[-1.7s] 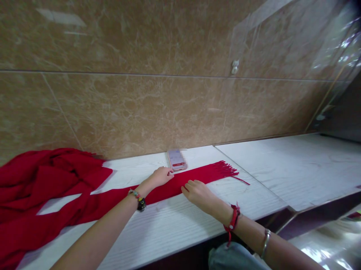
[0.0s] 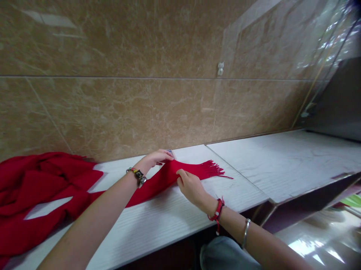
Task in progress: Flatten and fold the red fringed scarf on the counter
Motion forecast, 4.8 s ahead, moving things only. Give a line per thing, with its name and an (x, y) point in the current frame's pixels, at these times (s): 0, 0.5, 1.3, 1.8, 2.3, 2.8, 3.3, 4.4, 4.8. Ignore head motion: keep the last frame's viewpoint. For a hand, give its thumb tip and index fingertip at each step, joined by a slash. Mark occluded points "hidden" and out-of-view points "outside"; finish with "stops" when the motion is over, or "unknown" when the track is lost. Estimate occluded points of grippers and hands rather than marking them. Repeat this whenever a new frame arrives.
red fringed scarf: (138, 195) (160, 193) (163, 193) (163, 197) (160, 200) (160, 203) (141, 204) (125, 208) (114, 207)
left hand: (173, 160)/(174, 159) (195, 155)/(196, 154) (193, 171)/(189, 173) (193, 174)/(191, 166) (186, 174)/(185, 166) (185, 177)/(184, 169) (194, 189)/(194, 176) (174, 195)/(171, 182) (153, 201)/(155, 184)
right hand: (181, 178)/(177, 177) (207, 169)/(199, 161) (209, 167)/(203, 165) (215, 174)/(206, 174) (216, 176)/(207, 175) (215, 178)/(205, 178) (200, 176)/(195, 168) (190, 184)/(189, 170) (185, 184)/(183, 169)

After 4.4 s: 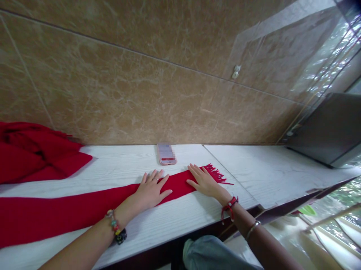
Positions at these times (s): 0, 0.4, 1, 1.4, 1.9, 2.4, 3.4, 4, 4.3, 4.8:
red fringed scarf: (116, 200) (104, 198) (107, 197) (114, 194) (97, 202) (57, 213) (78, 209) (74, 211) (64, 215) (65, 212)
left hand: (171, 191)/(168, 177) (149, 196)/(151, 177) (148, 202)/(151, 180) (155, 206)/(157, 181) (140, 203)/(143, 183) (126, 206)/(131, 185) (150, 201)/(154, 188) (125, 201)/(137, 200) (122, 211)/(135, 207) (137, 205)/(143, 197)
right hand: (187, 181)/(187, 167) (183, 182)/(182, 166) (196, 174)/(196, 164) (195, 174)/(198, 163) (169, 198)/(166, 182) (153, 204)/(141, 200) (172, 195)/(167, 194) (176, 194)/(168, 193) (174, 198)/(170, 199) (167, 202)/(158, 193)

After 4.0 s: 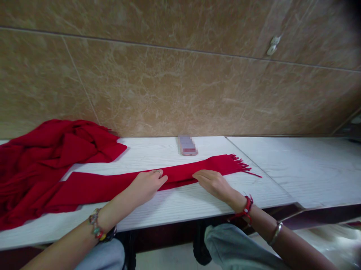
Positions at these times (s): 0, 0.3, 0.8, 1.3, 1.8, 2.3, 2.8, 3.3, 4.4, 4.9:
red fringed scarf: (121, 184) (115, 186) (115, 184) (119, 182) (118, 182) (119, 182) (117, 183) (119, 182) (113, 183) (111, 184)
left hand: (155, 182)/(164, 182) (153, 188)/(163, 187) (165, 185)/(169, 180) (164, 187)/(169, 174) (165, 186)/(169, 172) (166, 186)/(168, 171) (163, 187)/(162, 169) (170, 185)/(169, 167) (167, 173)/(167, 173) (166, 171)/(169, 169)
right hand: (198, 179)/(191, 179) (197, 183)/(193, 184) (191, 187)/(182, 177) (184, 183)/(177, 170) (183, 180)/(179, 166) (187, 178)/(185, 165) (188, 182)/(184, 168) (175, 186)/(172, 170) (177, 187)/(172, 187) (177, 183)/(179, 186)

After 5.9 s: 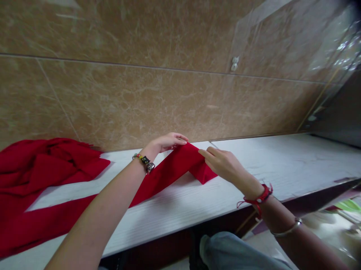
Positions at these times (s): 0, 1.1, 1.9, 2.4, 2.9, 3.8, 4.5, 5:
red fringed scarf: (141, 191) (151, 184) (142, 186) (145, 195) (147, 188) (141, 189) (141, 192) (139, 192)
left hand: (187, 146)/(190, 143) (208, 157)/(209, 155) (183, 169)/(192, 160) (207, 186)/(202, 169) (193, 177)/(198, 164) (176, 181)/(195, 175) (204, 178)/(200, 164) (204, 181)/(198, 165)
right hand: (208, 157)/(202, 158) (224, 166)/(213, 160) (224, 162)/(213, 154) (223, 166)/(212, 158) (216, 171)/(208, 163) (226, 173)/(214, 168) (210, 169)/(205, 165) (217, 161)/(216, 156)

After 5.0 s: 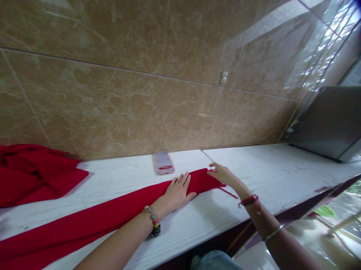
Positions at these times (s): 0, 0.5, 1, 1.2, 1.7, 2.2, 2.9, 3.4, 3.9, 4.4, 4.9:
red fringed scarf: (121, 210) (141, 197) (143, 195) (142, 195) (141, 197) (143, 198) (109, 214) (98, 222) (94, 223) (49, 242) outside
left hand: (196, 195)/(190, 177) (208, 169)/(206, 171) (212, 171)/(211, 171) (212, 170)/(211, 172) (210, 167)/(208, 168) (204, 169)/(206, 164) (167, 201)/(164, 185) (156, 207)/(165, 200) (136, 209)/(157, 201) (110, 223)/(135, 210) (72, 239)/(103, 219)
right hand: (209, 172)/(208, 166) (212, 180)/(217, 183) (211, 175)/(209, 174) (211, 177)/(209, 173) (208, 177)/(206, 168) (213, 175)/(209, 173) (195, 185)/(193, 173) (199, 195)/(190, 187) (193, 199)/(186, 188) (150, 214)/(145, 199) (131, 218)/(127, 202)

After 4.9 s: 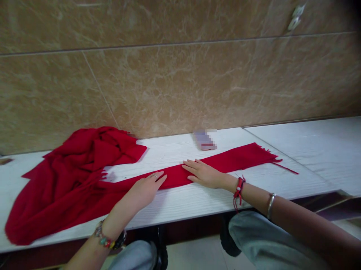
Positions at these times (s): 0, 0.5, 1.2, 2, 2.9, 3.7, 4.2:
red fringed scarf: (121, 191) (125, 189) (145, 178) (142, 186) (127, 185) (143, 182) (152, 179)
left hand: (152, 185)/(166, 177) (157, 184)/(165, 186) (129, 180)/(144, 175) (128, 199)/(138, 194) (165, 185)/(156, 170) (188, 181)/(182, 167) (195, 178)/(186, 164)
right hand: (188, 178)/(181, 167) (189, 183)/(183, 180) (184, 188)/(179, 179) (172, 187)/(167, 184) (203, 172)/(200, 161) (231, 165)/(225, 157) (246, 151)/(242, 141)

